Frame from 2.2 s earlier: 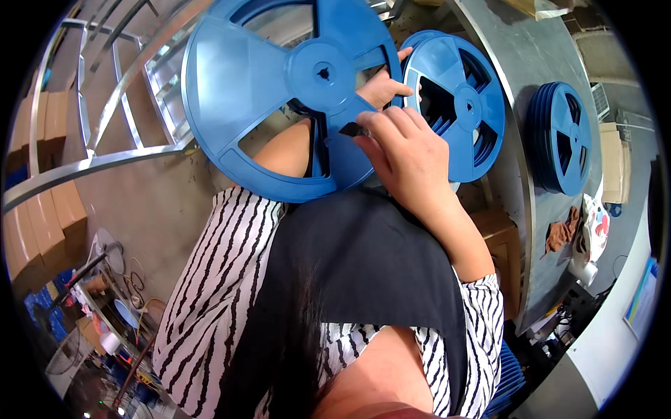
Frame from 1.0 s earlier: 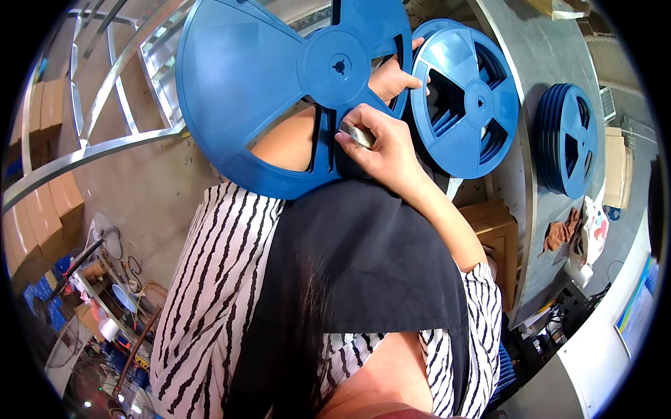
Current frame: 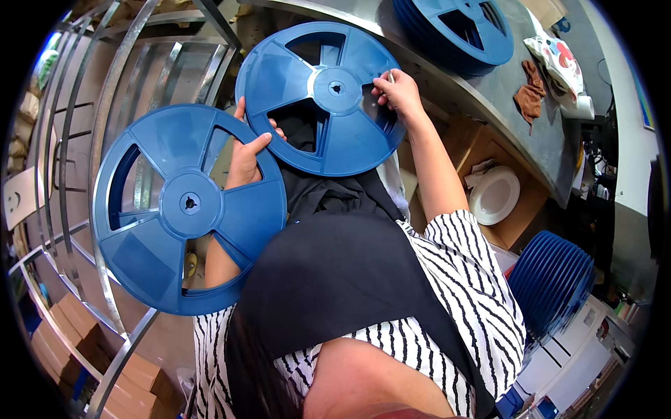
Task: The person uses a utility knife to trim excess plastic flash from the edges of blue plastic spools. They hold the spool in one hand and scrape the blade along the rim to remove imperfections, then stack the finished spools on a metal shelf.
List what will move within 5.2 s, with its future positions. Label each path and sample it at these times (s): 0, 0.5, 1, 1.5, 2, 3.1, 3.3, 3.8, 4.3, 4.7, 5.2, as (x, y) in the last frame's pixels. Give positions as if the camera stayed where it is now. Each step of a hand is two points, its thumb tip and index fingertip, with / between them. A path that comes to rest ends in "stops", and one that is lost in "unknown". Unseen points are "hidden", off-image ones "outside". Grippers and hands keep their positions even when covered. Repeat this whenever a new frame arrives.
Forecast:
small utility knife: (391, 79) (391, 78) (391, 78) (428, 82) (461, 108) (235, 207) (235, 208) (257, 242) (250, 193) stops
blue plastic spools: (190, 206) (188, 207) (189, 207) (190, 208) (192, 199) (221, 197) (224, 197) (223, 201) (229, 198) (226, 201) (224, 204)
blue plastic spool: (329, 93) (329, 93) (329, 93) (332, 91) (326, 103) (211, 169) (214, 168) (214, 173) (222, 158) (218, 162) (216, 164)
left hand: (271, 136)/(244, 100) (270, 138)/(242, 102) (270, 138)/(241, 102) (269, 137)/(241, 102) (266, 123)/(245, 97) (277, 106)/(259, 84) (280, 107)/(258, 83) (283, 109)/(262, 81) (283, 106)/(276, 93) (287, 110)/(286, 104) (286, 111)/(286, 104)
right hand: (375, 81)/(378, 83) (374, 79)/(379, 80) (375, 81)/(380, 80) (411, 74)/(415, 77) (422, 99)/(444, 63) (251, 200)/(240, 199) (252, 199)/(244, 200) (275, 233)/(261, 233) (239, 209)/(244, 195) (243, 208)/(249, 197) (243, 209)/(250, 198)

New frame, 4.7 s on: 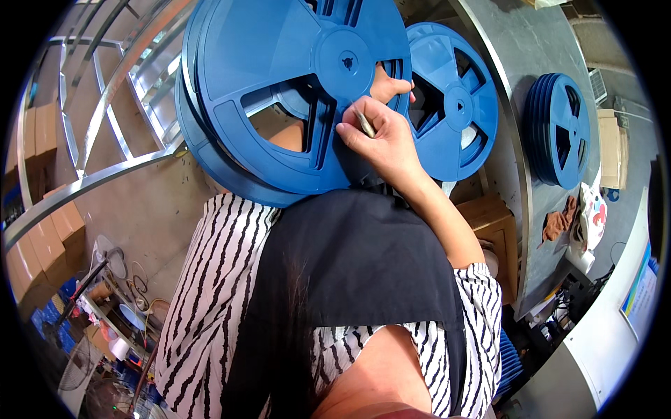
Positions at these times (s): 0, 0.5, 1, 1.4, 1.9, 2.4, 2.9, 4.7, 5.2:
small utility knife: (365, 124) (357, 123) (341, 121) (488, 135) (483, 133) (482, 131) (498, 169) (355, 137) (350, 165)
blue plastic spools: (285, 111) (283, 112) (278, 92) (273, 84) (273, 87) (267, 87) (269, 88) hidden hidden
blue plastic spool: (325, 73) (323, 73) (299, 66) (276, 66) (271, 70) (266, 70) (271, 69) hidden hidden
blue plastic spool: (453, 104) (453, 104) (453, 104) (453, 104) (453, 104) (453, 104) (452, 109) (331, 75) (328, 84)
left hand: (403, 85)/(405, 80) (404, 85)/(407, 80) (401, 84)/(404, 82) (387, 87)/(382, 48) (383, 90)/(380, 50) (382, 88)/(379, 48) (384, 88)/(381, 52) (394, 94)/(400, 85) (393, 95)/(400, 89)
right hand: (340, 129)/(350, 125) (336, 131)/(348, 126) (325, 124)/(335, 119) (479, 127)/(480, 129) (471, 126)/(472, 130) (471, 128)/(471, 129) (492, 153)/(495, 158) (375, 149)/(375, 138) (370, 178)/(371, 163)

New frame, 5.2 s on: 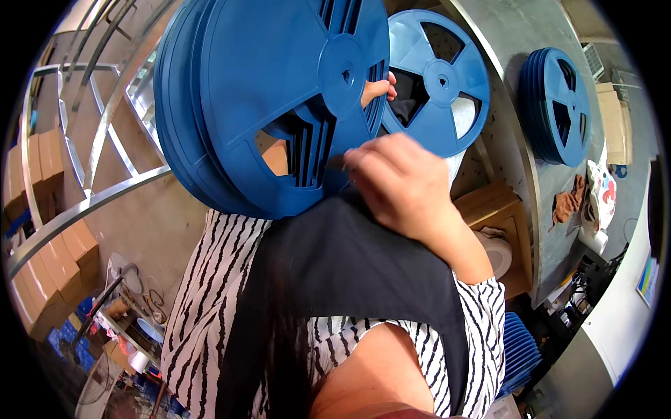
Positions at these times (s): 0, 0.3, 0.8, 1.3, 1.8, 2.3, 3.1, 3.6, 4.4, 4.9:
small utility knife: (339, 161) (359, 147) (360, 140) (349, 125) (481, 103) (479, 102) (485, 126) (555, 185) (358, 133) (387, 140)
blue plastic spool: (317, 86) (317, 87) (318, 84) (283, 69) (274, 72) (276, 72) (275, 70) (279, 51) hidden hidden
blue plastic spool: (438, 83) (438, 83) (438, 83) (438, 83) (438, 83) (438, 83) (438, 85) (579, 148) (311, 81) (312, 85)
left hand: (385, 90)/(390, 83) (385, 89)/(390, 84) (388, 86)/(392, 81) (379, 83)/(385, 79) (371, 86)/(377, 78) (374, 86)/(381, 81) (375, 87)/(381, 81) (373, 61)/(377, 48) (380, 74)/(388, 65) (384, 68)/(391, 62)
right hand: (361, 172)/(359, 157) (340, 151)/(350, 143) (337, 148)/(346, 143) (334, 133)/(344, 128) (470, 98)/(470, 100) (467, 99)/(468, 102) (481, 120)/(476, 121) (531, 165)/(542, 143) (375, 141)/(381, 133) (381, 152)/(396, 127)

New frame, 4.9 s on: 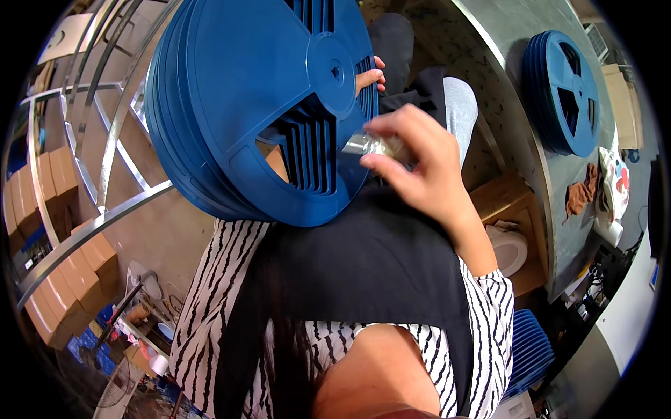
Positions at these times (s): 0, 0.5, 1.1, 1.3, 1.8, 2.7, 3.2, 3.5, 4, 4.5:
small utility knife: (372, 146) (363, 135) (363, 135) (369, 127) (439, 87) hidden hidden (456, 84) (453, 82) (452, 87)
blue plastic spool: (302, 92) (302, 93) (297, 89) (288, 82) (319, 84) (364, 89) (412, 67) (439, 51) hidden hidden
left hand: (376, 66)/(384, 59) (372, 66)/(380, 58) (365, 70)/(367, 51) (359, 67)/(359, 46) (265, 42)/(244, 24) (261, 54)/(303, 70) (333, 90)/(421, 68) outside unknown
right hand: (367, 157)/(379, 131) (339, 147)/(349, 141) (340, 147)/(348, 143) (346, 132)/(355, 123) (436, 79)/(421, 59) (450, 82)/(431, 70) (467, 52)/(444, 47) (473, 61)/(452, 49) (468, 59)/(451, 50) (458, 62)/(445, 61)

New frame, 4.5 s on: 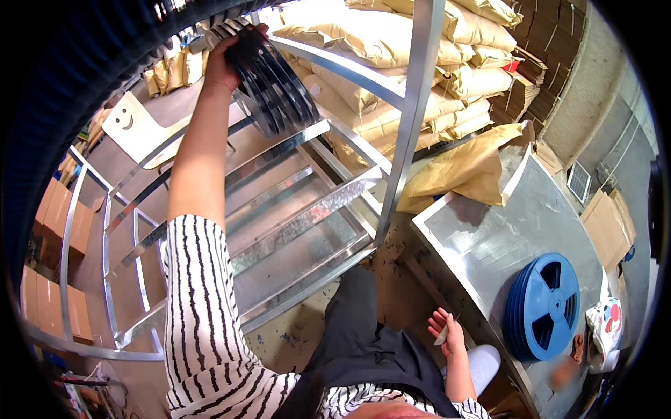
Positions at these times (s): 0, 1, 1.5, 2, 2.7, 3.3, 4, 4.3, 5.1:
small utility knife: (442, 334) (441, 331) (444, 347) (443, 343) (545, 377) (558, 343) (572, 322) (576, 329) (537, 370)
blue plastic spool: (267, 82) (286, 82) (287, 77) (283, 79) (313, 88) stops
stack of blue plastic spools: (543, 308) (543, 308) (543, 308) (543, 308) (543, 308) (542, 306) (544, 308) (548, 310) (525, 342)
blue plastic spool: hidden hidden hidden hidden (548, 301) (546, 300) (545, 302) (547, 304) (506, 329)
left hand: (234, 36)/(255, 25) (269, 36)/(268, 54) (269, 81)/(271, 87) (261, 79)/(277, 84) (492, 261)/(490, 248) (532, 260)/(517, 259) (526, 306)/(510, 283) (515, 319)/(506, 286) (449, 344)/(440, 288)
right hand: (450, 313)/(440, 309) (451, 309)/(440, 308) (453, 326)/(443, 324) (454, 322)/(443, 319) (557, 367)/(560, 359) (562, 337)/(560, 329) (570, 317)/(561, 316) (575, 322)/(572, 313) (542, 359)/(544, 341)

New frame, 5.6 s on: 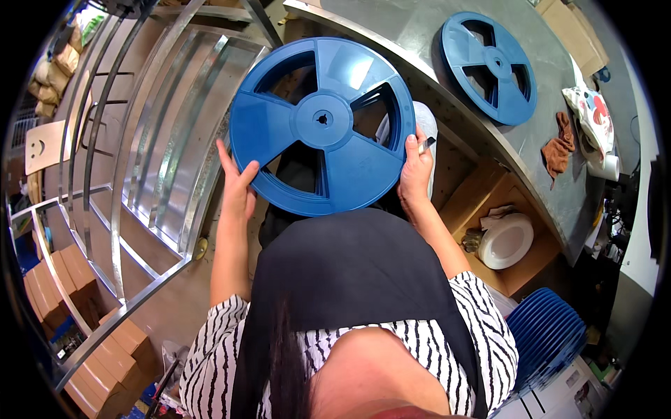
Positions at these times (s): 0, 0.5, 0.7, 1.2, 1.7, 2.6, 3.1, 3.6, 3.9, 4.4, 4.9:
small utility knife: (426, 145) (426, 140) (386, 106) (384, 117) (385, 114) (445, 105) (398, 135) (277, 192) (243, 220) (245, 236) (260, 212)
stack of blue plastic spools: (323, 124) (299, 125) (311, 130) (316, 134) (319, 133) (346, 110) (339, 100) stops
blue plastic spool: (323, 120) (301, 125) (314, 132) (319, 135) (322, 135) (322, 101) (288, 110) (210, 181) (231, 171) (243, 171) (243, 174)
left hand: (261, 164)/(228, 140) (254, 181)/(242, 165) (254, 177)/(245, 164) (256, 174)/(249, 163) (261, 172)/(252, 161) (265, 129)/(257, 126) (273, 127)/(265, 116) (282, 120)/(276, 115) (297, 119)/(280, 108) (304, 120)/(281, 112) (306, 124)/(282, 109)
right hand: (412, 134)/(411, 121) (414, 124)/(418, 108) (374, 106)/(374, 96) (371, 126)/(375, 120) (374, 124)/(379, 124) (433, 105)/(427, 89) (364, 123)/(366, 78) (278, 197)/(269, 173) (265, 215)/(248, 214) (267, 229)/(249, 229) (258, 227)/(251, 212)

